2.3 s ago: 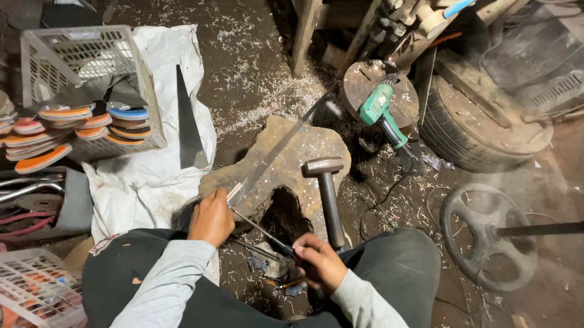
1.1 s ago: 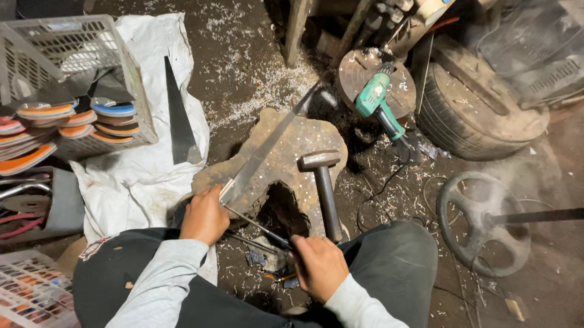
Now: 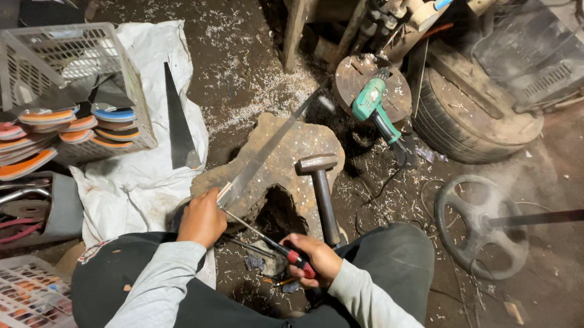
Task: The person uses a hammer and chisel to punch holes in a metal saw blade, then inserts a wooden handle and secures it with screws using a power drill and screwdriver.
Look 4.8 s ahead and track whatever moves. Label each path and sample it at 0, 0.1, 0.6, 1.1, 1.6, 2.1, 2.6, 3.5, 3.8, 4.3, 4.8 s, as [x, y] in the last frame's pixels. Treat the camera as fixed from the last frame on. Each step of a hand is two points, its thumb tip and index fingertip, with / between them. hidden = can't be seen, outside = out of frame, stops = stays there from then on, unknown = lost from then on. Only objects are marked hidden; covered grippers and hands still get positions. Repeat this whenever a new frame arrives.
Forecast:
hand saw with orange and white handle: [254, 167] [252, 166] [255, 163] [254, 166] [248, 160] [240, 161] [229, 118] [199, 131] [218, 134] [216, 137] [219, 146]
red and black screwdriver: [272, 243] [268, 237] [271, 236] [266, 237] [269, 233] [296, 209] [290, 208] [255, 241] [255, 241] [255, 241] hidden
dirty grey rag: [265, 260] [265, 260] [265, 260] [265, 260] [265, 260] [265, 260] [265, 260] [265, 260] [265, 260] [270, 241] [250, 262]
left hand: [218, 208]/[218, 190] [218, 209]/[218, 192] [221, 209]/[221, 190] [219, 211]/[220, 191] [222, 208]/[210, 196] [216, 193]/[206, 186] [183, 171]/[191, 177] [200, 180]/[197, 191] [215, 180]/[214, 195] [214, 185]/[213, 196] [215, 191]/[217, 196]
right hand: [291, 260]/[286, 250] [292, 258]/[289, 242] [289, 241]/[285, 254] [290, 253]/[285, 240] [292, 242]/[291, 254] [305, 229]/[307, 233] [296, 229]/[301, 224] [284, 273]/[281, 245] [287, 274]/[289, 254] [273, 249]/[279, 245] [265, 271]/[269, 263]

